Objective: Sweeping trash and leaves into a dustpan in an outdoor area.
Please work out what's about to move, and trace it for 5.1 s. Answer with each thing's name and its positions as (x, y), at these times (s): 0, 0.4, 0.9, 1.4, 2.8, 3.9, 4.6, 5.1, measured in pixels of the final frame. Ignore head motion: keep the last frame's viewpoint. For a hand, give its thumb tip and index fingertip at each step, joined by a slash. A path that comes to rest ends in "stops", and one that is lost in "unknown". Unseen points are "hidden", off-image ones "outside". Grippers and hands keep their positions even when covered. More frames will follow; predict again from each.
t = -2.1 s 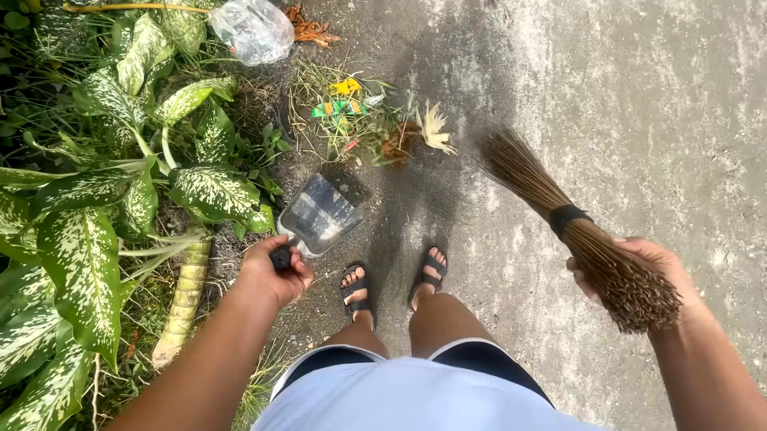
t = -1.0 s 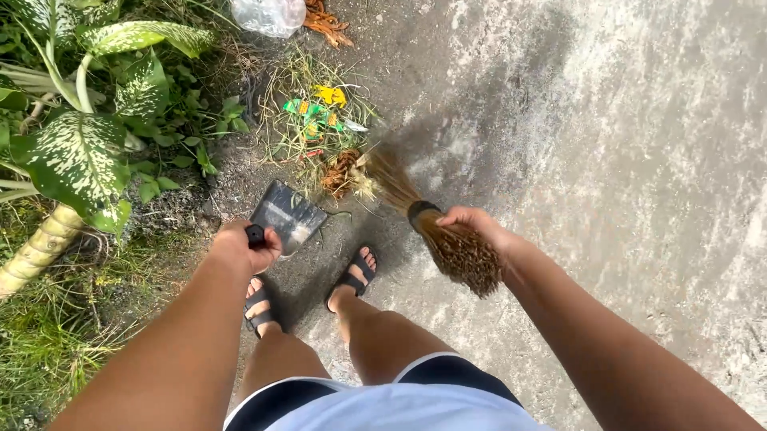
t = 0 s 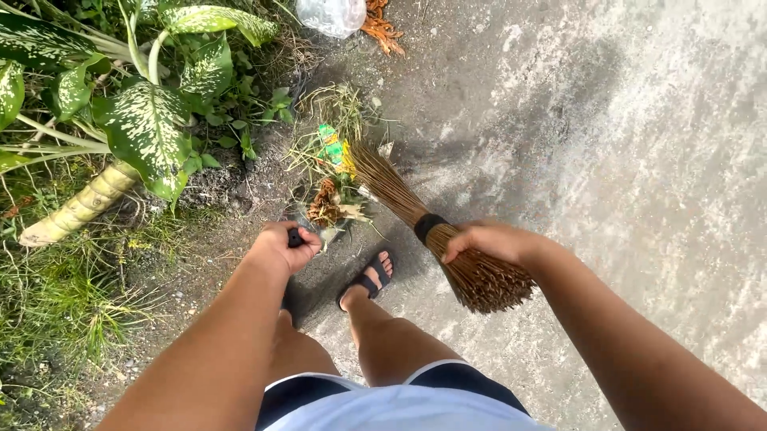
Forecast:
brown stick broom with black band: (427, 225) (513, 190) (417, 260) (534, 216) outside outside outside outside
dark long-handled dustpan: (310, 223) (312, 223) (311, 222) (356, 138) outside outside outside outside
green snack wrapper: (331, 144) (336, 152) (315, 173) (362, 83) outside outside outside outside
small yellow scrap: (346, 159) outside stops
crumpled brown dried leaf: (324, 204) (324, 204) (325, 220) (391, 130) outside outside outside outside
bunch of grass clippings: (336, 138) (339, 137) (324, 156) (366, 87) outside outside outside outside
left hand: (295, 226)/(297, 234) (286, 238)/(286, 244) (292, 221)/(289, 227) (340, 157)/(336, 164) outside outside outside outside
right hand: (450, 261)/(453, 252) (536, 228)/(525, 221) (454, 294)/(446, 263) (591, 281)/(556, 236) outside outside outside outside

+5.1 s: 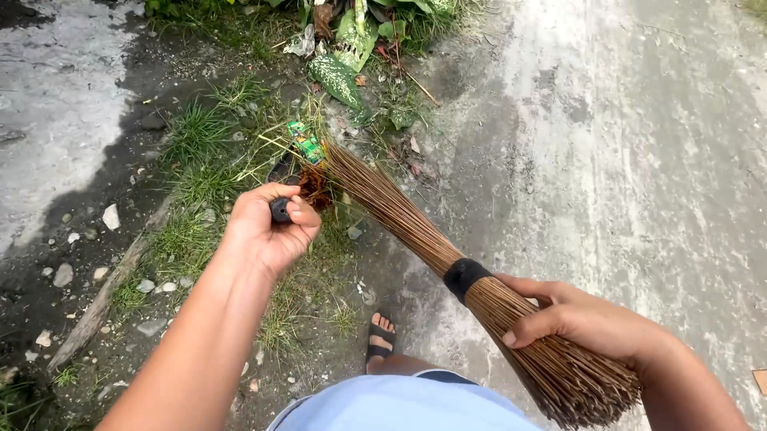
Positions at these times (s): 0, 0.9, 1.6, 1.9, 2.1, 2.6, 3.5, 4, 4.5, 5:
brown stick broom with black band: (460, 272) outside outside outside outside outside outside (451, 13) outside outside
dark long-handled dustpan: (286, 170) outside outside outside outside outside outside outside outside outside
green snack wrapper: (304, 141) outside outside stops
crumpled brown dried leaf: (314, 184) outside outside hidden hidden hidden hidden hidden hidden hidden
bunch of grass clippings: (300, 138) outside (372, 3) stops
left hand: (293, 187)/(287, 194) outside outside outside outside outside outside outside outside outside
right hand: (506, 322)/(496, 281) outside outside outside outside outside outside (458, 6)/(448, 17) outside outside

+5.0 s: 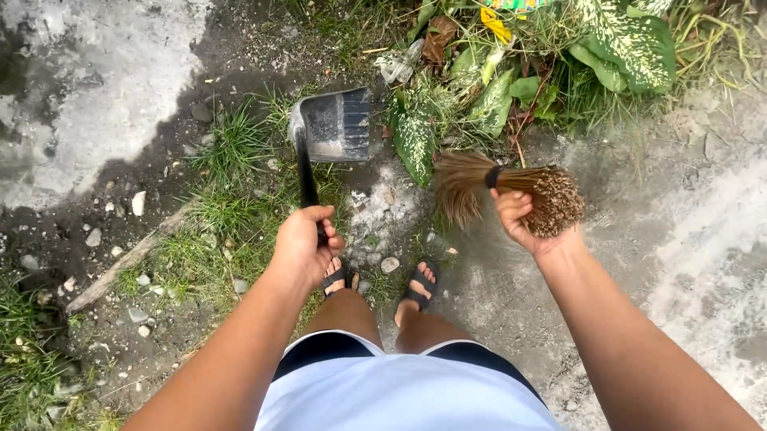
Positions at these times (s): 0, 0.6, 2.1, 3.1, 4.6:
brown stick broom with black band: (500, 183) (421, 253) (272, 327) outside outside
dark long-handled dustpan: (332, 126) (231, 170) (99, 402) outside outside
left hand: (326, 210)/(321, 216) (264, 249)/(261, 257) (132, 428)/(135, 429) outside outside
right hand: (534, 184)/(500, 187) (464, 244)/(450, 277) (294, 303)/(296, 334) outside outside

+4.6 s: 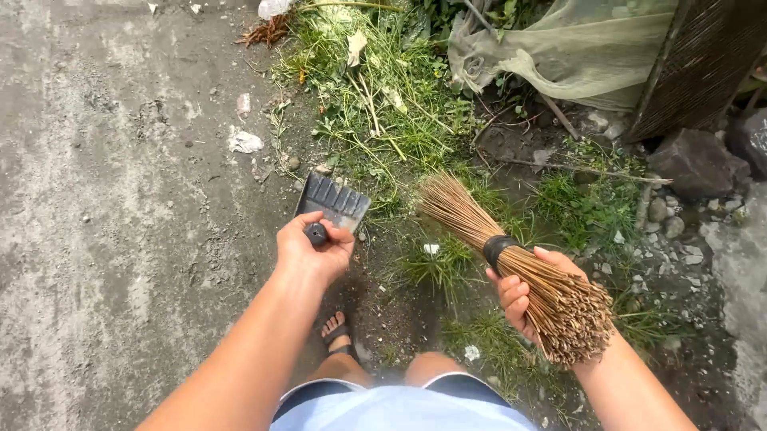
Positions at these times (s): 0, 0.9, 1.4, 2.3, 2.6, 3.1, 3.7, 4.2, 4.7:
brown stick broom with black band: (502, 253) outside outside outside outside outside outside outside outside
dark long-handled dustpan: (332, 207) outside outside outside outside outside outside outside outside
clear plastic bag: (274, 7) (274, 7) (274, 7) (274, 7) outside outside outside outside outside
withered orange leaf with long yellow stalk: (265, 31) (265, 31) (265, 31) (265, 31) outside outside outside outside outside
left hand: (316, 207)/(317, 215) outside outside outside outside outside outside outside outside
right hand: (539, 244)/(490, 266) outside outside outside outside outside outside outside outside

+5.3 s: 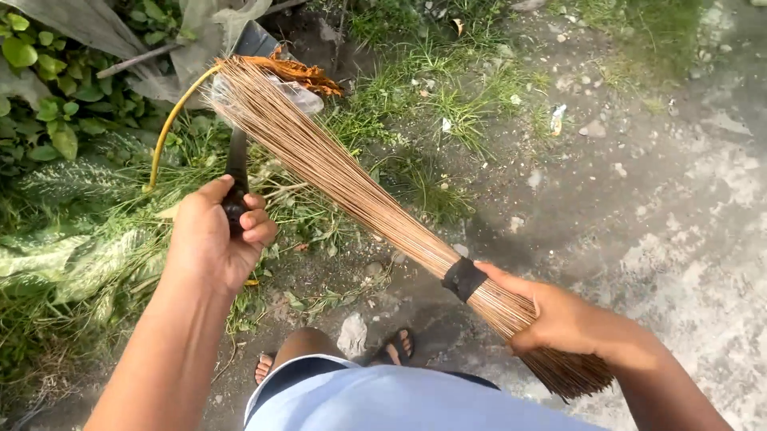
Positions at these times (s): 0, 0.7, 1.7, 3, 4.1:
brown stick broom with black band: (422, 248) (676, 155) outside outside outside
dark long-handled dustpan: (260, 69) outside outside outside outside
clear plastic bag: (270, 96) (625, 1) outside outside outside
withered orange leaf with long yellow stalk: (291, 72) (631, 2) outside outside hidden
left hand: (225, 183)/(234, 195) (625, 20)/(621, 33) outside outside outside
right hand: (512, 352)/(470, 265) (726, 245)/(713, 195) outside outside outside

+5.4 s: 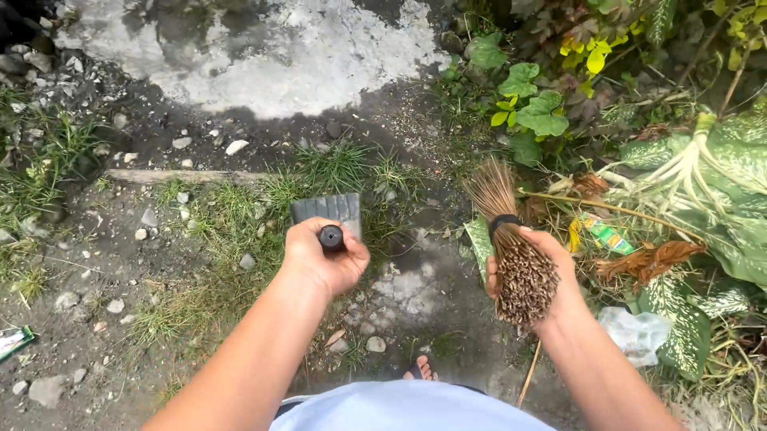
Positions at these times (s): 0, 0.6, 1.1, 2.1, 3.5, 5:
brown stick broom with black band: (509, 236) (99, 234) outside outside outside outside
dark long-handled dustpan: (327, 215) outside outside outside outside outside
left hand: (339, 222)/(341, 226) outside outside outside outside outside
right hand: (528, 229)/(504, 245) (116, 215)/(108, 249) outside outside outside outside

